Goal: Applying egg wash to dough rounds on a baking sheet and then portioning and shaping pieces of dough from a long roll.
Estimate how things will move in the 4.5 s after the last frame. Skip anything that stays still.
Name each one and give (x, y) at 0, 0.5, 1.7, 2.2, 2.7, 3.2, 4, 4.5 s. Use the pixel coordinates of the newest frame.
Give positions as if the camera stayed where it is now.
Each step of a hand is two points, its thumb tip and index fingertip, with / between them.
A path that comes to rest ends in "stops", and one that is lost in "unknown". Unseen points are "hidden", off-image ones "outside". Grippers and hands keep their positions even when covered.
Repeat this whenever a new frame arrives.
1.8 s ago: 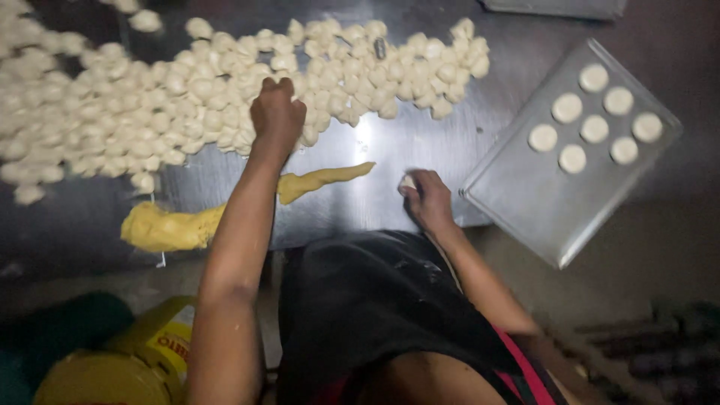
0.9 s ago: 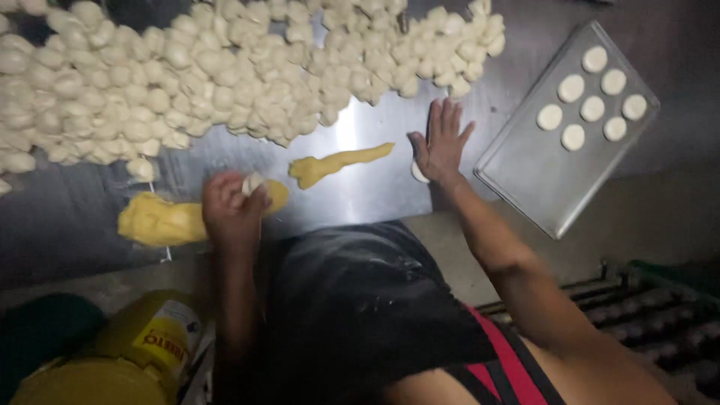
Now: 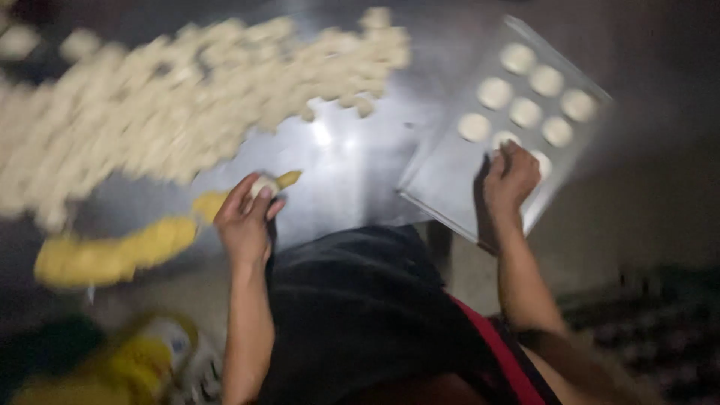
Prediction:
white dough piece: (263, 188) (196, 278) (166, 230) (283, 221) (317, 207) (364, 195) (439, 174) (440, 155)
white dough piece: hidden hidden hidden hidden hidden (104, 237) (203, 221) (250, 219)
left hand: (267, 192)/(257, 176) (197, 282)/(183, 272) (186, 216)/(185, 207) (268, 219)/(268, 199) (149, 170)/(137, 156) (115, 234)/(98, 233) (210, 225)/(200, 210) (258, 225)/(244, 208)
right hand: (489, 157)/(497, 147) (276, 194)/(268, 186) (171, 250)/(129, 228) (282, 224)/(272, 216) (318, 209)/(317, 205) (291, 174)/(312, 152) (429, 187)/(437, 173) (446, 138)/(457, 122)

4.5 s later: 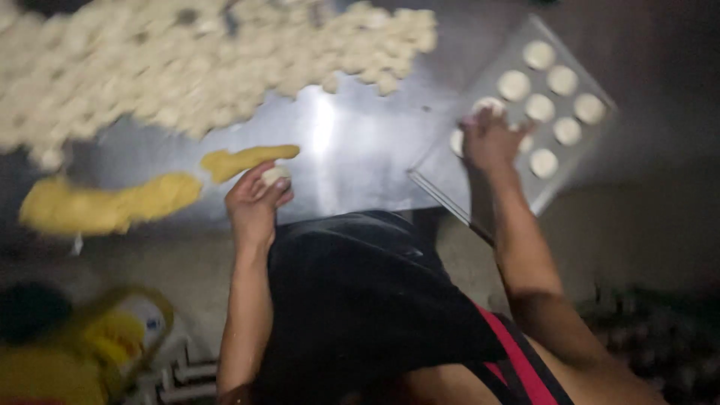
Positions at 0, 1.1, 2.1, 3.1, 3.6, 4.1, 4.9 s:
thin yellow dough roll: (250, 158) (279, 155) (269, 141) stops
white dough piece: (274, 177) (136, 242) (121, 240) (192, 204) (132, 198) (231, 208) (313, 208)
small yellow dough bit: hidden hidden hidden (239, 276) (61, 262) (238, 204) hidden
left hand: (283, 184)/(269, 165) (142, 241)/(136, 236) (120, 244)/(112, 233) (190, 206)/(185, 197) (128, 210)/(128, 188) (226, 212)/(230, 191) (302, 204)/(308, 185)
right hand: (469, 125)/(480, 111) (187, 157)/(188, 105) (293, 162)/(291, 143) (255, 267)/(248, 254) (74, 281)/(72, 255) (234, 212)/(230, 194) (325, 209)/(316, 198)

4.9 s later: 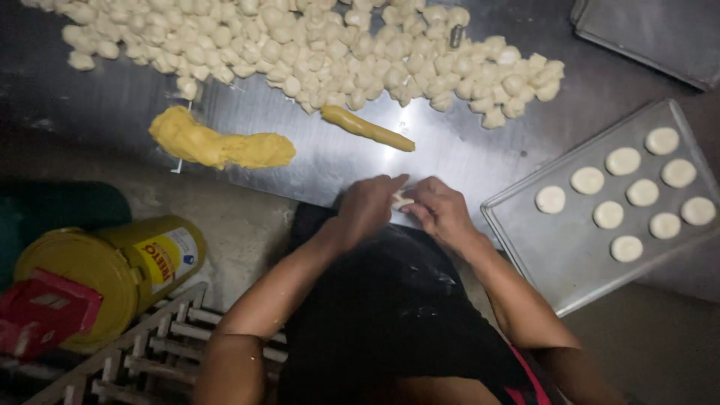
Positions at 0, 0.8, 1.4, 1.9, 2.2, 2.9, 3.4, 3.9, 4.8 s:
white dough piece: (401, 200) (422, 190) (420, 207) (524, 210) (515, 209) (516, 214) stops
white dough piece: hidden (278, 77) (266, 121) (371, 129) (359, 160) (279, 185) (357, 136) (363, 147) (387, 189)
left hand: (394, 193)/(406, 178) (277, 88)/(270, 74) (276, 125)/(265, 102) (382, 140)/(380, 121) (369, 163)/(365, 148) (279, 186)/(274, 175) (336, 148)/(342, 128) (358, 150)/(365, 132) (342, 142)/(350, 123)
right hand: (411, 206)/(407, 193) (432, 168)/(443, 173) (426, 207)/(434, 191) (500, 213)/(534, 202) (525, 195)/(547, 178) (396, 146)/(396, 139) (363, 157)/(369, 139) (360, 154)/(363, 133) (396, 193)/(391, 176)

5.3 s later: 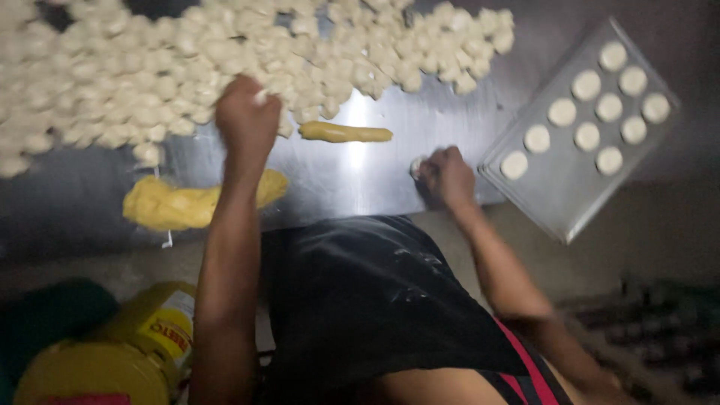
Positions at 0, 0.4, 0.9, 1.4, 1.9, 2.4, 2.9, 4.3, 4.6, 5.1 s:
white dough piece: (419, 169) (416, 173) (450, 189) (564, 159) stops
white dough piece: (261, 98) (223, 172) (296, 173) (396, 160) (323, 212) (272, 213) (359, 161) (416, 176) (411, 171) (404, 177)
white dough piece: hidden hidden hidden hidden hidden hidden hidden hidden (273, 71) (250, 180)
small yellow dough bit: hidden hidden hidden hidden hidden (407, 138) (359, 169) hidden hidden hidden
left hand: (269, 98)/(258, 90) (221, 179)/(205, 168) (301, 180)/(296, 158) (406, 165)/(401, 146) (331, 215)/(317, 205) (275, 216)/(266, 208) (350, 175)/(353, 150) (276, 77)/(277, 59) (282, 77)/(271, 68) (252, 178)/(235, 171)
right hand: (423, 163)/(429, 161) (404, 134)/(429, 106) (461, 193)/(464, 182) (558, 168)/(579, 155) (399, 155)/(402, 140) (402, 144)/(405, 136) (364, 173)/(364, 150) (425, 175)/(423, 170) (419, 162)/(423, 160) (389, 140)/(415, 107)

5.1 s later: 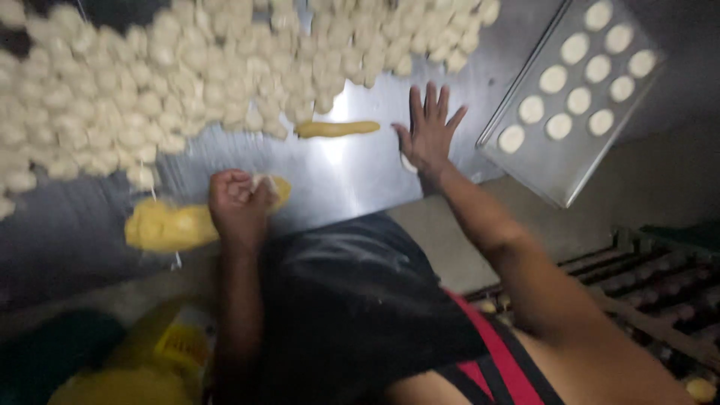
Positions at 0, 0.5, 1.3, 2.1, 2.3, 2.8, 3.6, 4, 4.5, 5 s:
white dough piece: (409, 161) (510, 163) (540, 145) stops
white dough piece: (261, 185) (350, 167) (329, 209) (341, 141) (358, 158) (387, 148) (411, 164) (404, 152) (403, 161) (577, 162)
white dough piece: hidden hidden hidden hidden hidden hidden hidden (274, 138) (259, 183) (370, 160)
small yellow dough bit: hidden hidden hidden (369, 148) (363, 163) (390, 148) hidden hidden hidden hidden
left hand: (263, 182)/(244, 177) (358, 163)/(350, 155) (338, 210)/(326, 201) (340, 161)/(331, 136) (359, 171)/(357, 143) (386, 152)/(387, 132) (285, 142)/(285, 137) (271, 148)/(262, 143) (271, 184)/(246, 169) (377, 162)/(366, 149)
right hand: (393, 125)/(416, 88) (504, 169)/(513, 154) (395, 141)/(396, 125) (380, 161)/(375, 139) (372, 165)/(372, 140) (409, 151)/(399, 135) (418, 163)/(411, 155) (403, 141)/(417, 137) (385, 130)/(403, 92) (571, 167)/(574, 157)

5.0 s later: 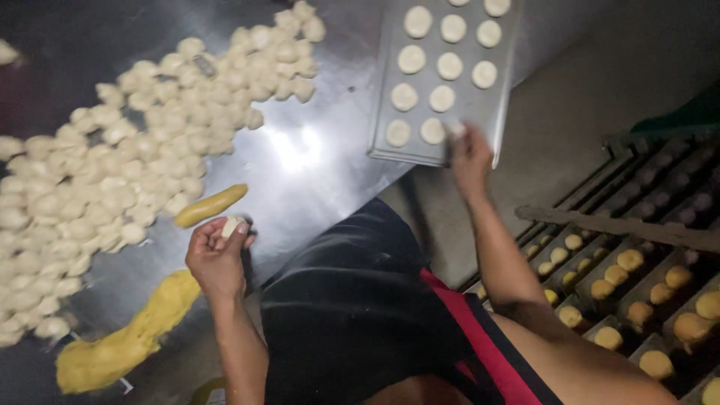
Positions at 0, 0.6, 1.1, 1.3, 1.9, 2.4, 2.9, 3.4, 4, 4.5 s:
metal baking tray: (447, 65) (434, 57) (421, 46) stops
white dough piece: (456, 130) (459, 93) stops
white dough piece: (234, 227) (375, 160) (302, 206) (249, 282) (193, 263) (238, 241) (280, 207) (302, 209) (292, 212) (284, 222)
small yellow dough bit: hidden hidden hidden hidden (251, 187) (234, 246) hidden hidden hidden hidden
left hand: (242, 225)/(225, 219) (374, 167)/(368, 134) (310, 210)/(302, 198) (251, 285)/(231, 275) (188, 267)/(184, 263) (229, 249)/(229, 231) (277, 217)/(272, 208) (287, 221)/(276, 198) (220, 285)/(200, 275) (189, 311)/(188, 307)
right hand: (456, 136)/(456, 125) (489, 86)/(487, 97) (317, 153)/(311, 144) (242, 210)/(229, 198) (254, 203)/(246, 185) (237, 246)/(228, 229) (289, 208)/(275, 201) (306, 213)/(291, 204) (272, 196)/(285, 186) (251, 203)/(245, 160)

